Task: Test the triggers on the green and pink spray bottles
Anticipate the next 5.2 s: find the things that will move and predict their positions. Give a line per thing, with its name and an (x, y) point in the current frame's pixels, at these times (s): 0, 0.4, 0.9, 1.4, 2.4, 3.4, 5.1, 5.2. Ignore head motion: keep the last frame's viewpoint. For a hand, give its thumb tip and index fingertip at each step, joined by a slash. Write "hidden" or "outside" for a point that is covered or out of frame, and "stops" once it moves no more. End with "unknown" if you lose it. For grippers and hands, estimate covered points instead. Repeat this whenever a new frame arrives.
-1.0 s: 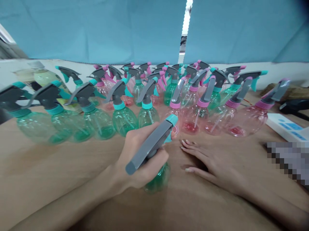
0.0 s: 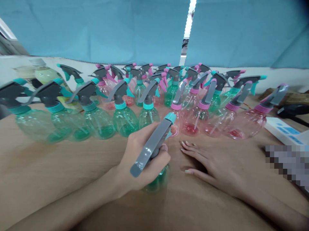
green spray bottle: (155, 160) (155, 160) (155, 160) (155, 161) (154, 162) (154, 161) (155, 166) (153, 167)
left hand: (163, 150)/(168, 145) (162, 151)/(169, 144) (162, 148)/(163, 151) (161, 151)/(161, 153) (160, 151)/(164, 150) (162, 149)/(164, 149) (171, 150)/(172, 127) unknown

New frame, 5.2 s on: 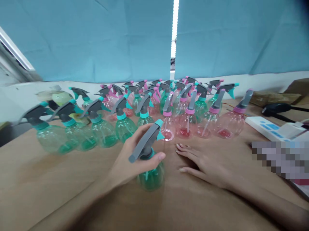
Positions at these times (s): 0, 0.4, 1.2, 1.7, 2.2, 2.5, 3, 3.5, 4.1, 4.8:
green spray bottle: (149, 162) (148, 165) outside (4, 162) (19, 149) (21, 147) (21, 140) stops
green spray bottle: (48, 133) (48, 133) (48, 133) (48, 133) (49, 141) (52, 141) (25, 179) (64, 200) (117, 192) (131, 160)
right hand: (182, 171)/(176, 151) (179, 171)/(173, 153) (51, 172)/(57, 160) (20, 163)/(47, 133) (34, 153)/(56, 124) (42, 150)/(56, 131) (19, 195)/(40, 161) (60, 223)/(68, 187) (116, 216)/(113, 176) (153, 174)/(151, 152)

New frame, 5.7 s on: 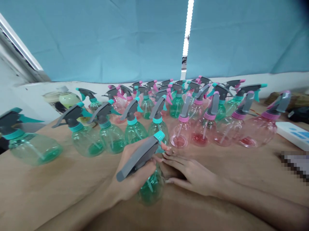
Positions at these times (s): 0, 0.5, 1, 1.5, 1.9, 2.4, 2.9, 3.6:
left hand: (154, 160)/(170, 145) (154, 162)/(163, 157) (155, 163)/(161, 160) (153, 161)/(166, 143) (155, 161)/(168, 139) (155, 159)/(169, 140) (154, 161)/(168, 139) (153, 159)/(169, 141)

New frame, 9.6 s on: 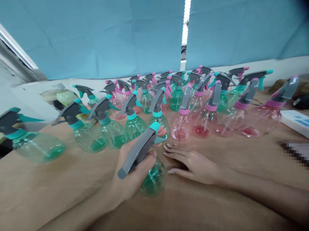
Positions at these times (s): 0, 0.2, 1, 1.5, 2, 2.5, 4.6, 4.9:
left hand: (156, 151)/(163, 133) (156, 151)/(164, 134) (159, 151)/(168, 139) (152, 152)/(161, 138) (153, 152)/(160, 147) (157, 148)/(162, 140) (151, 151)/(162, 133) (154, 150)/(162, 137)

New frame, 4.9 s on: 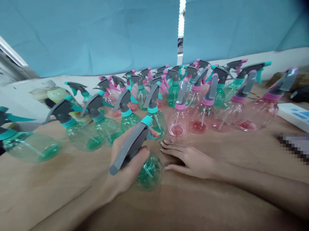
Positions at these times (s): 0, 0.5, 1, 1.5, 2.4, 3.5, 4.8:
green spray bottle: (144, 161) (142, 162) (143, 162) (143, 161) (143, 164) (135, 172) (45, 150)
left hand: (148, 147)/(157, 133) (147, 148)/(152, 144) (148, 145)/(154, 141) (149, 145)/(155, 132) (150, 147)/(151, 122) (141, 181)/(137, 158) (42, 153)/(43, 144)
right hand: (167, 171)/(159, 148) (167, 170)/(159, 149) (167, 170)/(160, 148) (167, 169)/(160, 148) (167, 171)/(160, 148) (167, 171)/(160, 152) (66, 151)/(78, 127)

